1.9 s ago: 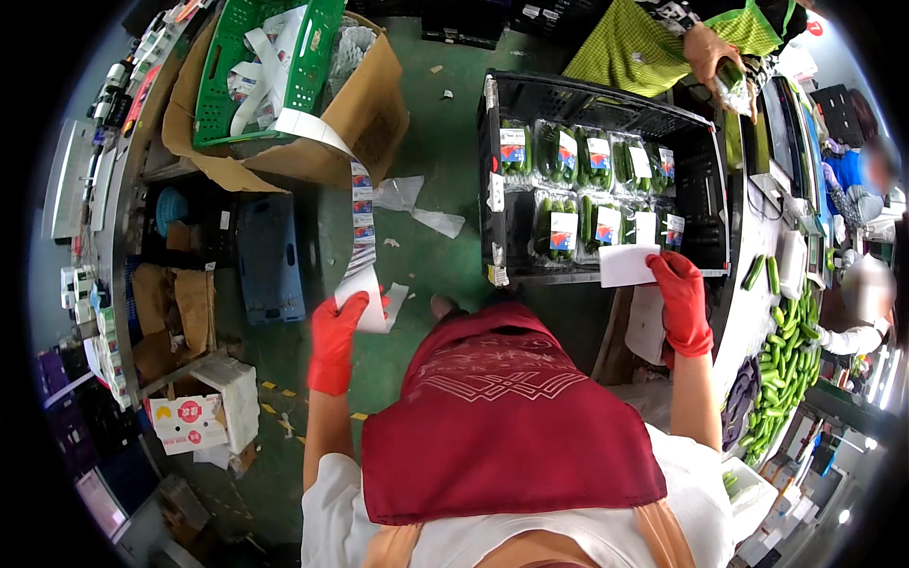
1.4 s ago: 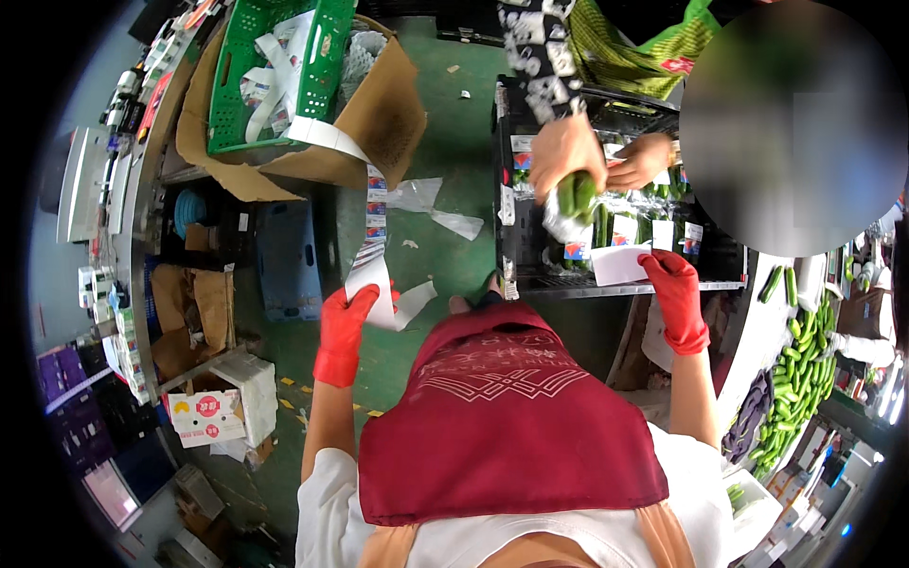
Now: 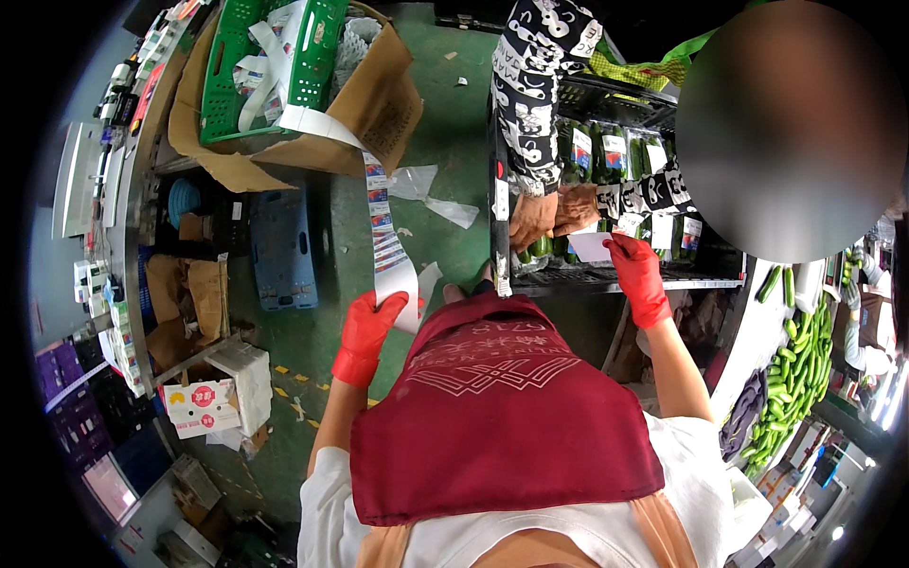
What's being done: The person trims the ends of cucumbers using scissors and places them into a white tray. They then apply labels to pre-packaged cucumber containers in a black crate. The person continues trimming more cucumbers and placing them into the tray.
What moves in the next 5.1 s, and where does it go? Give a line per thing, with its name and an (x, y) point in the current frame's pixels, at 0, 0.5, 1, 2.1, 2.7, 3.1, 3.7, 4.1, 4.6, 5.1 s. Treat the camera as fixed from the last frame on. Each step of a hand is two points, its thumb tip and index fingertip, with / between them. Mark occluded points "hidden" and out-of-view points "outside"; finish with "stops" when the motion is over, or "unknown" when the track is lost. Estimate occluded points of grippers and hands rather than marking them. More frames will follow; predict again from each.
white sticker label: (591, 247) (582, 252) (565, 242) (552, 193) (525, 218) (523, 222) (522, 208) stops
long strip of printed labels: (379, 210) (374, 210) (382, 209) (383, 213) (390, 212) (386, 208) (382, 199) (327, 197) (260, 210) (207, 218)
left hand: (404, 296)/(412, 293) (402, 300)/(408, 300) (406, 304)/(412, 306) (410, 312)/(415, 311) (414, 311)/(418, 311) (416, 308)/(420, 310) (397, 293)/(404, 295) (349, 298)/(356, 295) (266, 333)/(269, 329) (200, 309)/(210, 308)
right hand: (609, 245)/(612, 236) (602, 250)/(599, 243) (581, 236)/(576, 229) (556, 200)/(552, 192) (529, 235)/(521, 229) (530, 250)/(522, 237) (522, 227)/(509, 232) (549, 216)/(542, 231) (240, 293)/(238, 278) (192, 301)/(204, 310)

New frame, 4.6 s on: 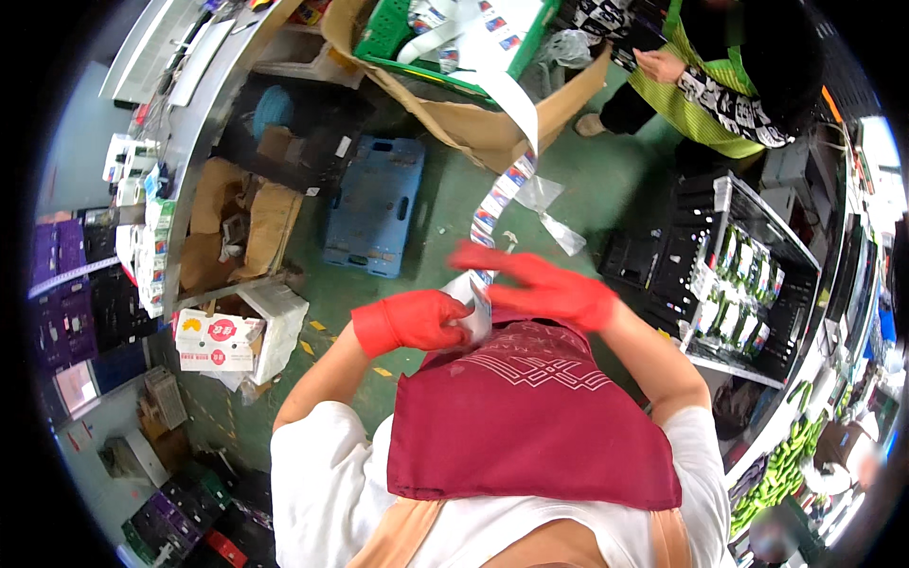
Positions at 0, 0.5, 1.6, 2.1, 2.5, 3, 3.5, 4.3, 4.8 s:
long strip of printed labels: (504, 192) (487, 182) outside (406, 15) (444, 34) (464, 74) (439, 17) stops
left hand: (462, 336)/(457, 329) (402, 289)/(409, 289) outside outside outside (434, 28)/(462, 18) (483, 34)/(482, 38) (655, 444)/(663, 443) (665, 439)/(671, 430)
right hand: (504, 297)/(476, 268) (404, 277)/(404, 290) unknown

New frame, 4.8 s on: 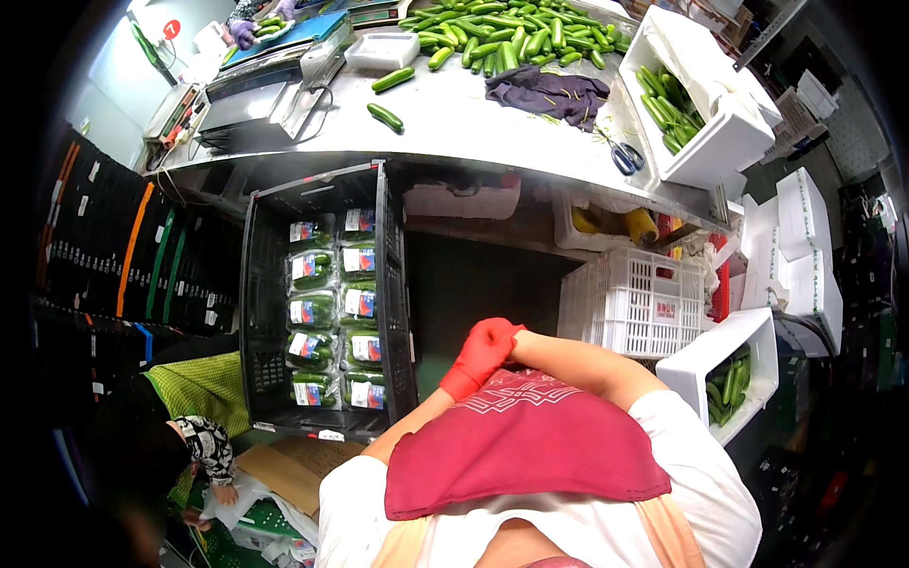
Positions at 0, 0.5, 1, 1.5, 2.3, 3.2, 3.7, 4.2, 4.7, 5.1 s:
blue-handled scissors: (623, 155) (623, 155) (623, 155) (623, 155) (621, 152) (643, 166) (641, 156) (631, 141) (627, 150) (633, 150)
handful of green cucumbers: hidden hidden hidden hidden hidden (664, 134) (610, 105) (589, 108) (586, 121) (589, 127)
left hand: (512, 336)/(501, 328) (494, 254)/(484, 237) (513, 180)/(518, 182) (547, 126)/(549, 94) (567, 101)/(565, 93) (646, 135)/(663, 122) (610, 94)/(615, 116) (589, 93)/(595, 117) (589, 123)/(579, 120) (590, 131)/(581, 124)
right hand: (477, 356)/(467, 339) (473, 283)/(460, 280) (461, 253)/(451, 248) (627, 177)/(632, 156) (622, 169)/(625, 163) (634, 168)/(629, 172) (627, 159)/(626, 155) (623, 143)/(614, 145) (620, 155)/(609, 155) (625, 155)/(614, 157)

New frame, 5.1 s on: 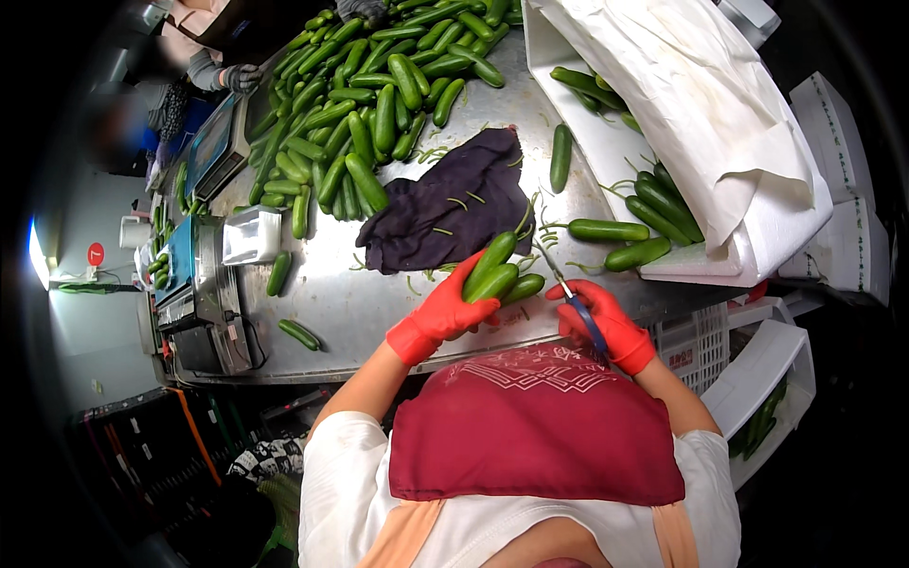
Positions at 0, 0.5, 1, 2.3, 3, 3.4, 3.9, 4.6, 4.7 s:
blue-handled scissors: (572, 297) (552, 289) (557, 267) (539, 237) (498, 222) (508, 228) (511, 210) (522, 241) (520, 244)
handful of green cucumbers: (500, 274) (495, 284) (289, 80) hidden hidden hidden hidden hidden hidden
single green cucumber: hidden hidden hidden (438, 232) (433, 251) (440, 252) (440, 260) (456, 280) (450, 274)
left hand: (498, 306)/(491, 254) (492, 313)/(492, 263) (284, 87)/(292, 89) (478, 244)/(459, 221) (465, 266)/(438, 245) (469, 269)/(444, 250) (465, 276)/(446, 257) (483, 297)/(457, 271) (480, 295)/(455, 265)
right hand: (561, 313)/(551, 299) (546, 300)/(542, 290) (545, 281)/(541, 271) (536, 258)/(530, 233) (494, 241)/(490, 223) (497, 238)/(494, 218) (506, 227)/(502, 205) (527, 253)/(509, 217) (526, 257)/(507, 219)

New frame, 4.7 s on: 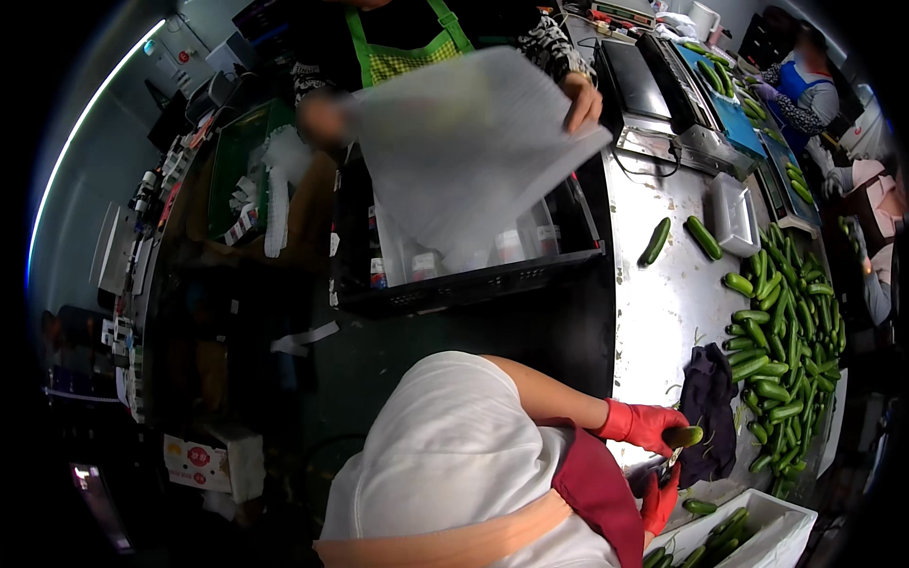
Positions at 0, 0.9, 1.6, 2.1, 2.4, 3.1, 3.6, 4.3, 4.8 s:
blue-handled scissors: (662, 471) hidden hidden hidden hidden hidden hidden (654, 416) (654, 416)
single green cucumber: (683, 436) (692, 359) (596, 259) (590, 267) (587, 272) (595, 282) (610, 299) (608, 307) (606, 328)
translucent white foam sheet: (469, 250) (469, 250) (474, 249) (471, 252) (468, 254) (467, 229) (470, 225) (466, 239) (470, 244)
left hand: (664, 457)/(685, 438) (668, 361)/(683, 341) (386, 243)/(370, 241) (379, 250)/(367, 243) (373, 253)/(362, 245) (441, 232)/(439, 207) (532, 251)/(541, 226) (425, 266)/(420, 238) (385, 278)/(376, 289)
right hand: (653, 475)/(678, 463) (654, 370)/(649, 359) (573, 271)/(574, 273) (564, 280)/(565, 281) (561, 286)/(561, 286) (569, 292)/(568, 291) (583, 302)/(584, 301) (580, 316)/(582, 313) (579, 335)/(583, 330)

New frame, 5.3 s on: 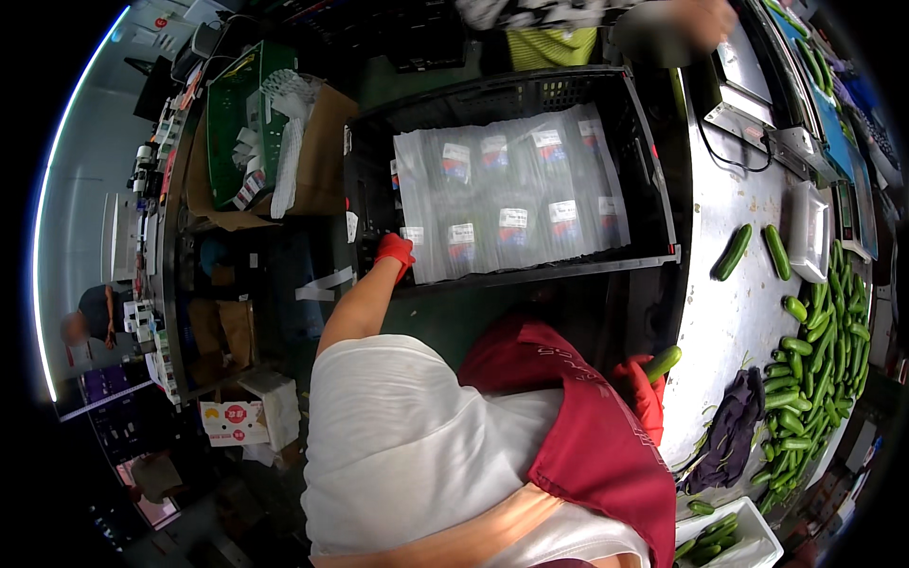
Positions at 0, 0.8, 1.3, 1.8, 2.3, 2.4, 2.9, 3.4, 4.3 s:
single green cucumber: (660, 364) (657, 361) (658, 362) (657, 359) (659, 360) (664, 362) (670, 356) (679, 355) (677, 348)
left hand: (410, 239)/(406, 249) (413, 247)/(406, 250) (404, 247)/(399, 253) (409, 248)/(404, 251) (530, 195)/(519, 187) (570, 192)/(564, 175) (601, 192)/(604, 163) (453, 181)/(436, 157) (402, 211)/(374, 191)
right hand: (634, 366)/(637, 362) (633, 365)/(632, 362) (634, 364)/(632, 363) (632, 362)/(631, 359) (636, 360)/(635, 354) (639, 362)/(638, 355) (649, 354)/(647, 351) (651, 351)/(653, 348) (651, 351)/(652, 345)

